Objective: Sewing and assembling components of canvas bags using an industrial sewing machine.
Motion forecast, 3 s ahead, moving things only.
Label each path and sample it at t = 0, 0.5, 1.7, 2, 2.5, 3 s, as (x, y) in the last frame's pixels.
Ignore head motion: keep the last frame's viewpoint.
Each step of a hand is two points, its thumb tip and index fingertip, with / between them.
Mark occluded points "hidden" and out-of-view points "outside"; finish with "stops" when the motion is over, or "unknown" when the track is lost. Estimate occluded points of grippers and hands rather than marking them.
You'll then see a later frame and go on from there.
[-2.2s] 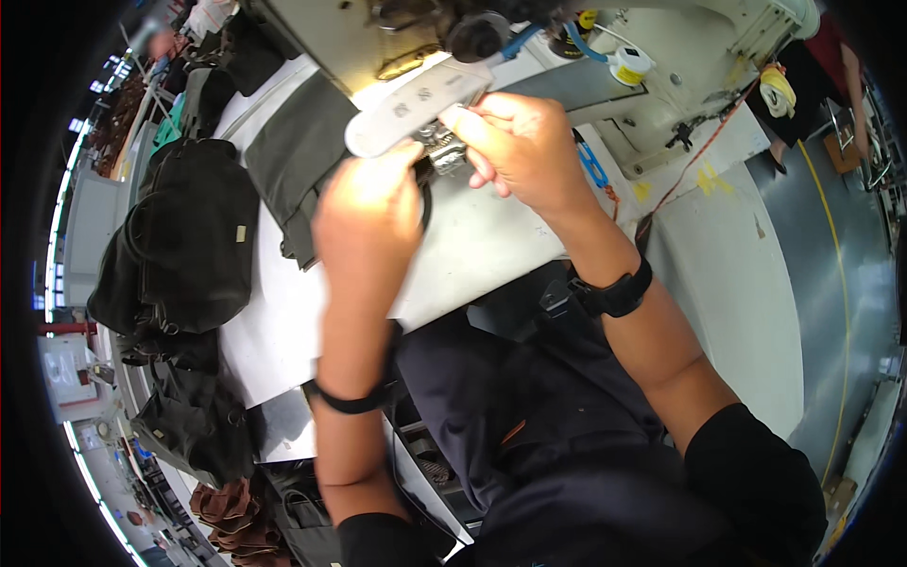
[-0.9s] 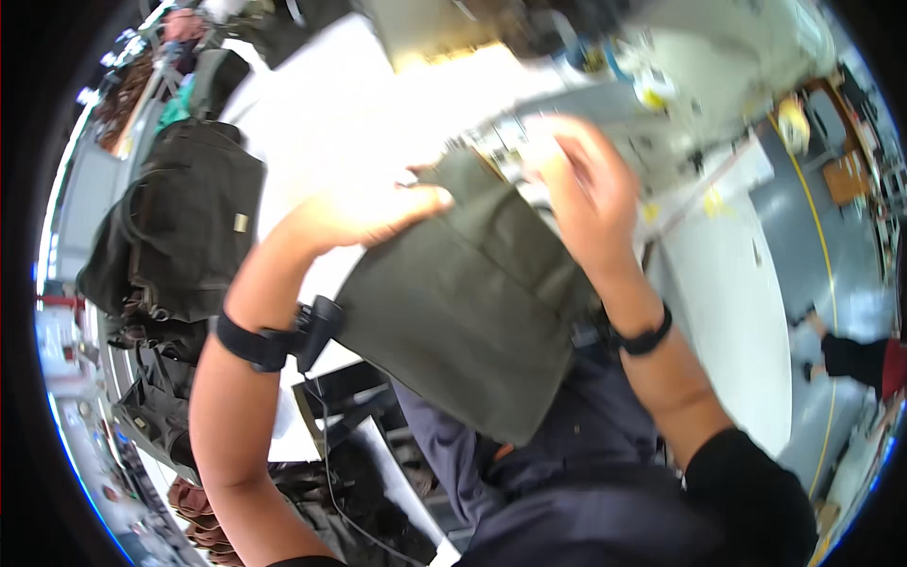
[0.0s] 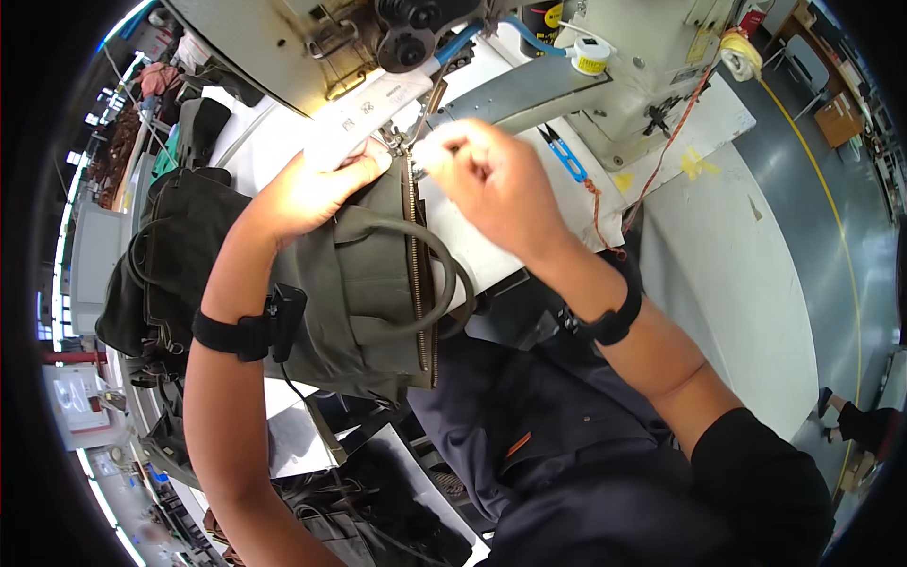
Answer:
olive canvas bag with brass zipper: (361, 276) (391, 297) (406, 305) (409, 297) (402, 298) (414, 297)
right hand: (423, 166)/(436, 170) (411, 126)/(442, 155) unknown

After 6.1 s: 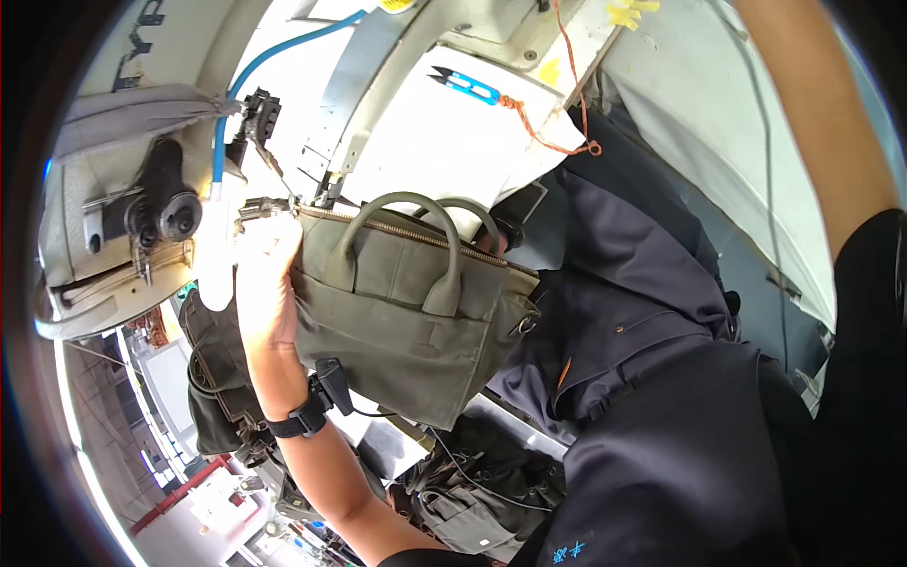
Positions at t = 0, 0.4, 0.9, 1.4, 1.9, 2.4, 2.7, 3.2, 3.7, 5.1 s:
olive canvas bag with brass zipper: (404, 309) (410, 291) (402, 302) (388, 301) (386, 304) (389, 305) (394, 307) (388, 313) (380, 310) (375, 310)
left hand: (291, 229)/(286, 219) (312, 237)/(298, 212) (326, 236)/(316, 215) (291, 236)/(304, 229) (285, 222)/(299, 215) (315, 225)/(323, 216) (322, 220)/(326, 212) (317, 221)/(313, 215) (315, 225)/(311, 210) (304, 209)/(313, 182)

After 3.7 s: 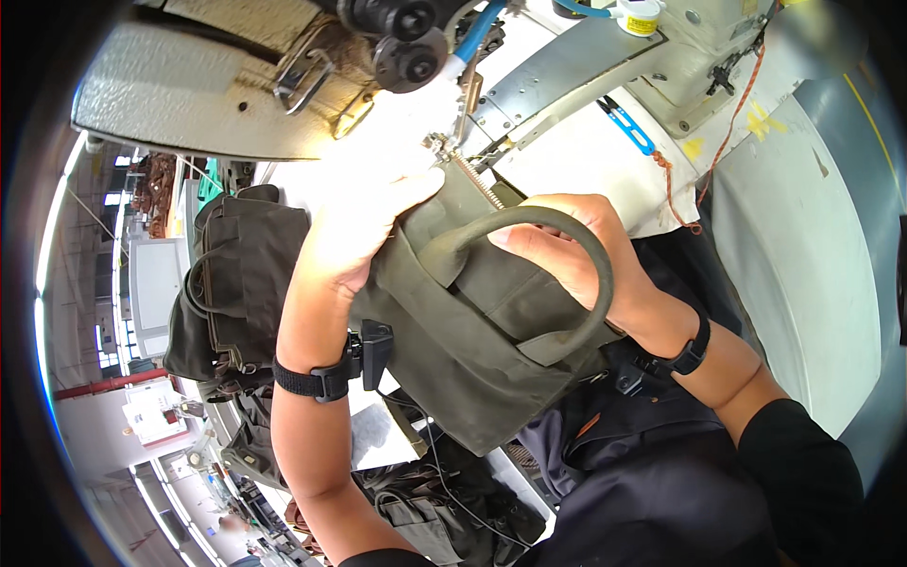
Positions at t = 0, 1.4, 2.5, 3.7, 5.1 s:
olive canvas bag with brass zipper: (475, 309) (468, 307) (463, 279) (452, 299) (471, 295)
left hand: (427, 185)/(428, 166) (430, 161)/(441, 137) (418, 116)/(435, 105) (539, 328)/(534, 323) (538, 328)/(548, 332)
right hand: (502, 241)/(496, 239) (524, 254)/(558, 284) (509, 203)/(550, 231) (543, 289)/(550, 313) (544, 308)/(550, 326)

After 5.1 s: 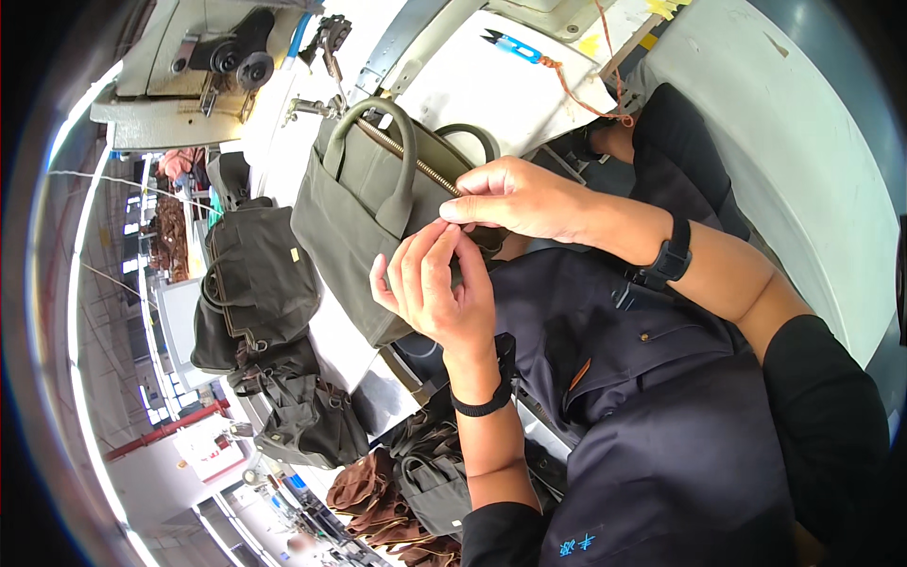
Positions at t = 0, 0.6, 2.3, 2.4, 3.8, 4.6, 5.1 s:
olive canvas bag with brass zipper: (380, 213) (396, 205) (356, 176) (355, 176) (306, 195) (318, 194) (342, 174)
left hand: (456, 235)/(455, 231) (388, 219)/(344, 175) (446, 200)/(376, 151) (444, 197)/(375, 150) (383, 162)/(355, 139) (392, 165)/(350, 136) (369, 155)/(358, 141)
right hand: (442, 209)/(464, 230) (448, 211)/(484, 229) (411, 179)/(450, 195) (409, 177)/(448, 192) (363, 132)/(378, 159) (370, 136)/(382, 150) (366, 139)/(385, 148)

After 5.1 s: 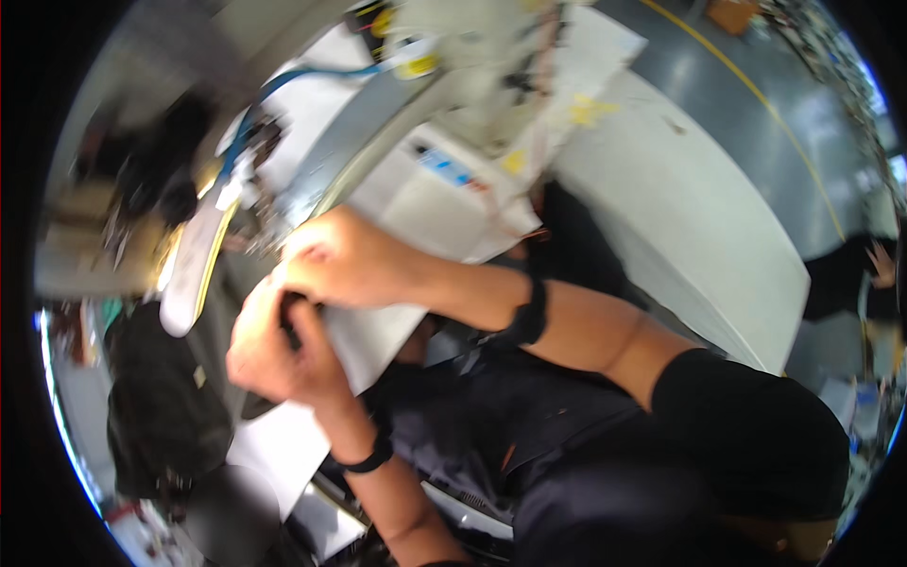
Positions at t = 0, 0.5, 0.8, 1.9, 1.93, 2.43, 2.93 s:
olive canvas bag with brass zipper: (262, 319) (223, 343) stops
left hand: (290, 296)/(280, 282) (298, 299)/(286, 289) (284, 292)/(275, 282) (276, 275)/(265, 266) (278, 275)/(266, 266) (270, 271)/(262, 262) (266, 273)/(259, 264)
right hand: (286, 276)/(306, 286) (293, 274)/(300, 293) (288, 266)/(294, 285) (263, 228)/(280, 242) (263, 229)/(280, 244) (271, 236)/(293, 247) (269, 238)/(289, 254)

